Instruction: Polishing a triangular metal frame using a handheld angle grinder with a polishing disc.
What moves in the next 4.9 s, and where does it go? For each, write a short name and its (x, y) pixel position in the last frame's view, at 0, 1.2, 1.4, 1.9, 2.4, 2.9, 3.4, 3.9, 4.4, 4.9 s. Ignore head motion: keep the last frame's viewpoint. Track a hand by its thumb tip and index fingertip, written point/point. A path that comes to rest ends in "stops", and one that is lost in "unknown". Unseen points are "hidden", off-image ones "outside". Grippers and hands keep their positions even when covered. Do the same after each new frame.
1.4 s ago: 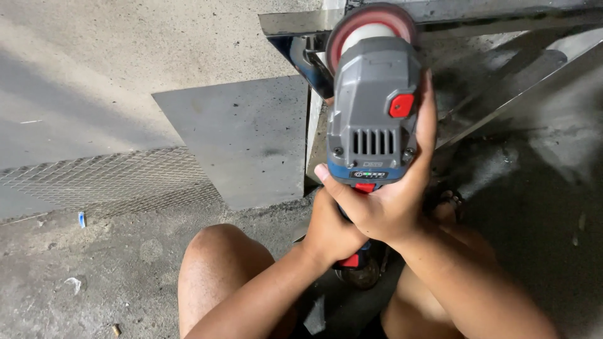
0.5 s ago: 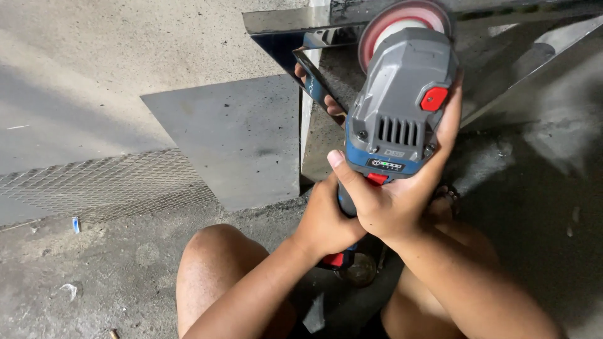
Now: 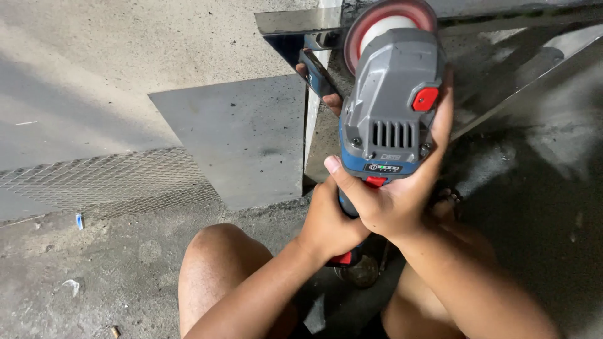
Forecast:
blue and gray cordless angle grinder: (384, 154) (393, 152) (408, 144) (386, 155) (391, 150) (364, 157) (364, 158) (391, 150) (352, 162) (373, 155)
left hand: (373, 213)/(369, 180) (383, 215)/(380, 176) (384, 213)/(377, 178) (387, 212)/(387, 171) (374, 215)/(368, 183) (372, 211)/(374, 175) (374, 210)/(375, 177) (378, 212)/(373, 182) (380, 209)/(380, 175) (375, 209)/(376, 172)
right hand: (338, 162)/(439, 86) (345, 162)/(450, 77) (357, 152)/(467, 83) (338, 163)/(441, 69) (343, 157)/(451, 85) (322, 165)/(414, 75) (324, 169)/(412, 74) (346, 155)/(457, 84) (317, 174)/(396, 79) (332, 162)/(424, 78)

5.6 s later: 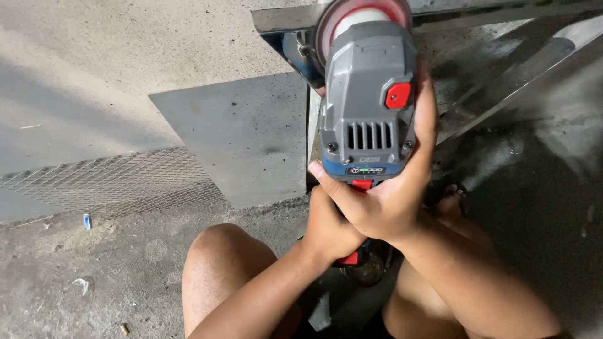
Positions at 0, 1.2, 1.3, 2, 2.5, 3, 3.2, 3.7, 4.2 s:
blue and gray cordless angle grinder: (366, 157) (355, 160) (358, 160) (369, 161) (368, 160) (369, 161) (359, 172) (353, 208) (322, 240)
left hand: (371, 202)/(371, 167) (370, 208)/(371, 172) (372, 207)/(373, 171) (371, 227)/(368, 188) (369, 230)/(362, 190) (377, 260)/(370, 208) (382, 283)/(375, 224) (398, 337)/(400, 276) outside/(389, 299)
right hand: (324, 164)/(416, 72) (313, 170)/(399, 73) (317, 171)/(401, 73) (322, 175)/(414, 85) (314, 175)/(402, 72) (314, 181)/(390, 49) (307, 199)/(359, 54) (321, 197)/(364, 57) (284, 173)/(282, 67)

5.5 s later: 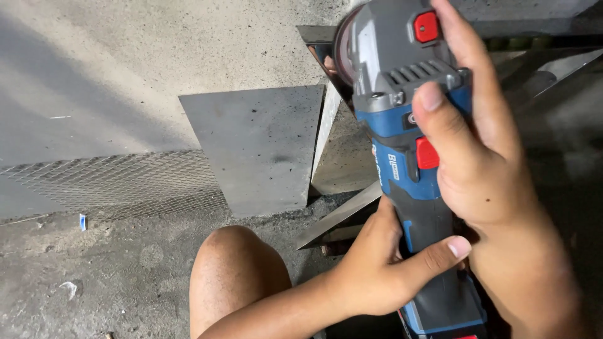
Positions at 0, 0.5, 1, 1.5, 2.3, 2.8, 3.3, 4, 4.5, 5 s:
blue and gray cordless angle grinder: (415, 155) (452, 140) (433, 139) (455, 133) (454, 136) (468, 129) (446, 130) (519, 124) (502, 124) (509, 112)
left hand: (455, 248)/(445, 200) (484, 241)/(467, 199) (464, 230)/(443, 186) (481, 224)/(453, 200) (481, 214)/(455, 177) (472, 222)/(448, 185) (469, 212)/(443, 174) (513, 220)/(493, 173) (503, 208)/(478, 169) (461, 194)/(444, 164)
right hand: (423, 99)/(434, 12) (489, 70)/outside (463, 73)/outside (497, 63)/outside (498, 69)/outside (515, 64)/outside (486, 66)/outside (596, 53)/outside (563, 64)/outside (470, 96)/outside

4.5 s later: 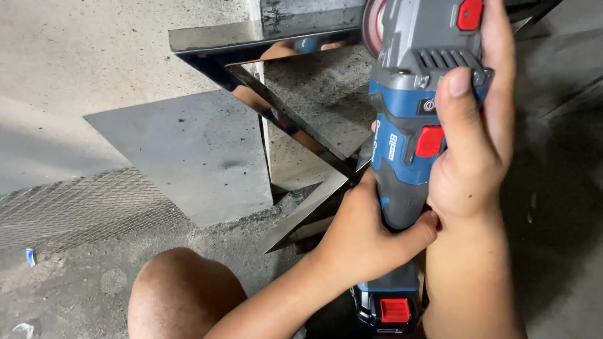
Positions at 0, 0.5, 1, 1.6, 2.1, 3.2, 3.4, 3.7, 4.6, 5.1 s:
blue and gray cordless angle grinder: (415, 141) (425, 124) (412, 134) (408, 134) (392, 137) (401, 133) (401, 132) (392, 135) (393, 135) (398, 132)
left hand: (429, 225)/(407, 181) (396, 207)/(380, 175) (398, 206)/(383, 176) (392, 200)/(382, 175) (386, 197)/(379, 169) (387, 194)/(376, 167) (386, 196)/(375, 167) (387, 193)/(382, 168) (390, 195)/(383, 168) (383, 195)/(374, 168)
right hand: (453, 84)/(482, 1) (381, 114)/(520, 26) (364, 130)/(489, 35) (363, 127)/(481, 41) (349, 142)/(449, 42) (360, 135)/(464, 47) (358, 131)/(470, 47) (351, 142)/(451, 39) (353, 143)/(449, 41) (356, 131)/(469, 44)

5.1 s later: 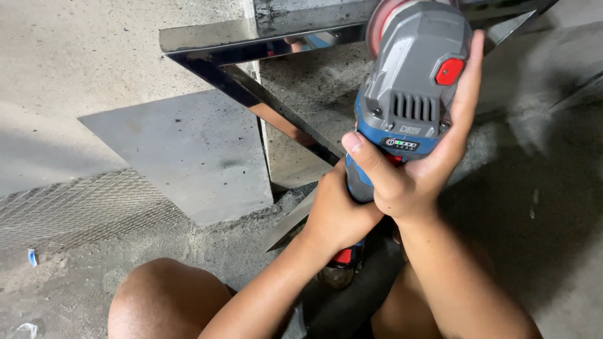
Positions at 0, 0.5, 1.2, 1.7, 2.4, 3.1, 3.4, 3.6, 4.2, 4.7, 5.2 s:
blue and gray cordless angle grinder: (399, 137) (389, 142) (366, 144) (371, 137) (355, 143) (344, 145) (357, 143) (382, 140) (365, 140) (349, 147) (372, 142)
left hand: (384, 202)/(374, 173) (386, 201)/(377, 174) (377, 197)/(372, 163) (371, 198)/(361, 174) (364, 196)/(359, 168) (362, 195)/(358, 162) (367, 196)/(361, 168) (377, 201)/(367, 175) (372, 195)/(366, 170) (366, 190)/(361, 161) (371, 196)/(364, 173)
right hand: (353, 138)/(476, 46) (347, 149)/(451, 43) (323, 157)/(413, 42) (326, 144)/(428, 43) (309, 155)/(397, 42) (302, 160)/(382, 43) (314, 156)/(398, 45) (341, 145)/(439, 49) (325, 151)/(413, 46) (311, 161)/(385, 50) (331, 148)/(425, 54)

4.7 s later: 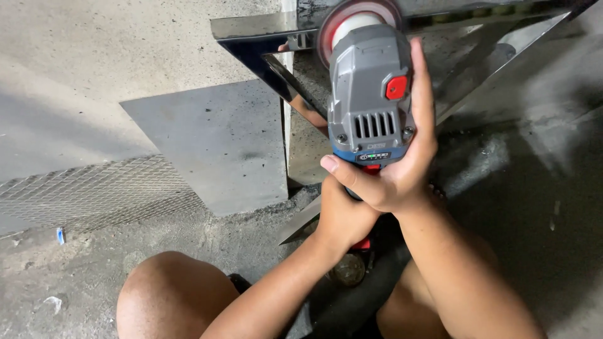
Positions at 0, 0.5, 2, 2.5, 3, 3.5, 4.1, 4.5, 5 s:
blue and gray cordless angle grinder: (371, 147) (396, 143) (332, 147) (356, 140) (339, 147) (367, 142) (373, 141) (328, 147) (326, 147)
left hand: (385, 191)/(381, 161) (390, 197)/(384, 173) (355, 195)/(348, 159) (360, 199)/(349, 171) (363, 196)/(357, 167) (375, 202)/(365, 173) (376, 205)/(369, 182) (354, 194)/(347, 157) (351, 200)/(347, 176)
right hand: (334, 159)/(417, 50) (354, 147)/(459, 55) (286, 160)/(359, 44) (308, 144)/(401, 40) (294, 166)/(359, 40) (322, 154)/(404, 40) (327, 149)/(416, 45) (284, 166)/(348, 37) (282, 165)/(343, 44)

